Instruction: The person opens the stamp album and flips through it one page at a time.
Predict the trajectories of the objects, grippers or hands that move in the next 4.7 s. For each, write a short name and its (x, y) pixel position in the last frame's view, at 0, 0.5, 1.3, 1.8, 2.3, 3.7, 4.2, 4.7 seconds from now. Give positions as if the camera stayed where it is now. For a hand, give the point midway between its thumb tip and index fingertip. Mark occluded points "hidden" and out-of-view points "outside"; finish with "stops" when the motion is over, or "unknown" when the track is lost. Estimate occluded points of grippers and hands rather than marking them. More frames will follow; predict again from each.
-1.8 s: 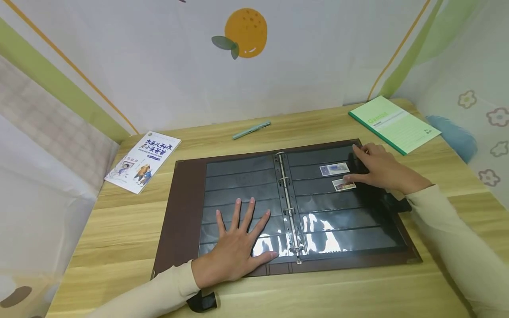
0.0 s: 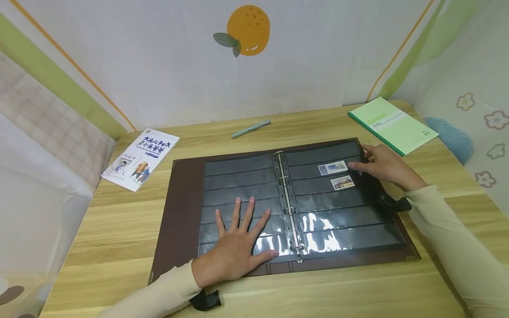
black album page with two landscape stamps: (338, 198) (338, 198) (339, 197) (342, 194) (343, 192) (332, 184) hidden hidden
right hand: (356, 156) (356, 156) (357, 149) (364, 141) (369, 144) (352, 143) unknown

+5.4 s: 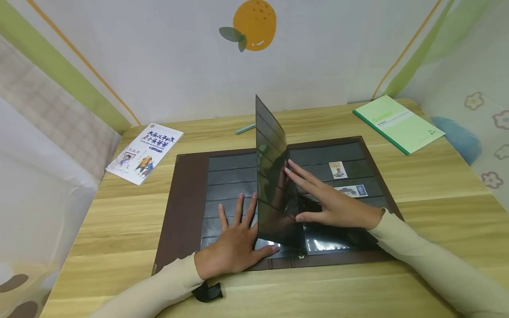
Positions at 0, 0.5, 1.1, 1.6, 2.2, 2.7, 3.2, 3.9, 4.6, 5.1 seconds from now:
black album page with two landscape stamps: (274, 184) (266, 185) (256, 186) (255, 187) (252, 194) stops
left hand: (274, 230) (273, 229) (223, 169) (230, 196) (219, 205) (212, 211) (207, 214) (222, 219) (265, 228) unknown

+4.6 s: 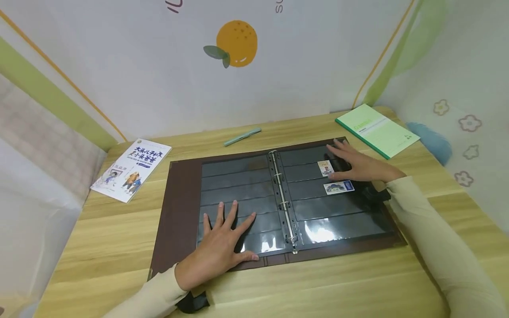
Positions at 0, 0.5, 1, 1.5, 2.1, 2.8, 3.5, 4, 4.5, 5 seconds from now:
black album page with portrait and blue-white stamps: (332, 193) (330, 190) (329, 191) (326, 189) (328, 187) (329, 180) (311, 180) (296, 181) (283, 182) (264, 182)
right hand: (331, 161) (342, 155) (339, 152) (342, 142) (352, 152) (350, 130) (344, 121) unknown

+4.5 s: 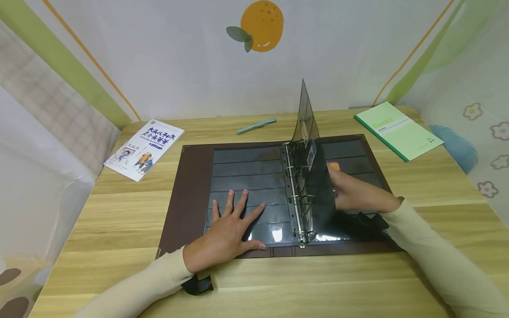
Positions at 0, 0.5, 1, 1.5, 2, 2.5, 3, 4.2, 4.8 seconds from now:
black album page with portrait and blue-white stamps: (311, 174) (290, 173) (271, 176) (259, 178) (257, 180) (259, 183) (260, 187) (250, 199) (252, 197)
left hand: (266, 227) (265, 226) (256, 217) (228, 167) (233, 172) (232, 177) (230, 183) (213, 202) (252, 215)
right hand: (310, 184) (301, 184) (295, 190) (290, 192) (287, 194) (332, 163) (339, 169) stops

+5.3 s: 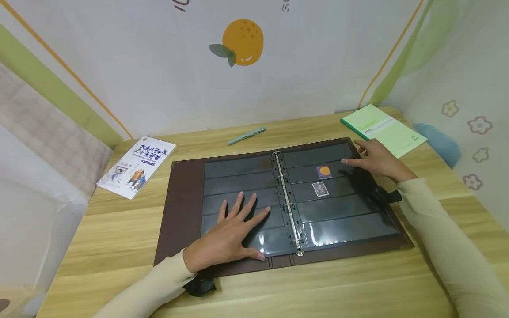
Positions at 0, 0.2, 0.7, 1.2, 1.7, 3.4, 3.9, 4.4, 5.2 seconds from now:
black album page with orange and grey stamps: (337, 193) (337, 193) (336, 193) (336, 192) (338, 190) (333, 179) (320, 178) (298, 178) (267, 179)
right hand: (349, 151) (347, 153) (345, 155) (349, 148) (352, 146) (346, 128) (332, 156) unknown

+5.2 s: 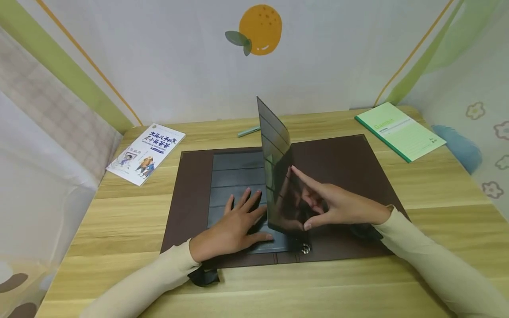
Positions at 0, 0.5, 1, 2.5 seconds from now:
black album page with orange and grey stamps: (279, 175) (261, 183) (259, 188) (250, 201)
left hand: (269, 220) (230, 157) (233, 174) (213, 192)
right hand: (299, 197) (290, 204) (287, 208) (336, 174)

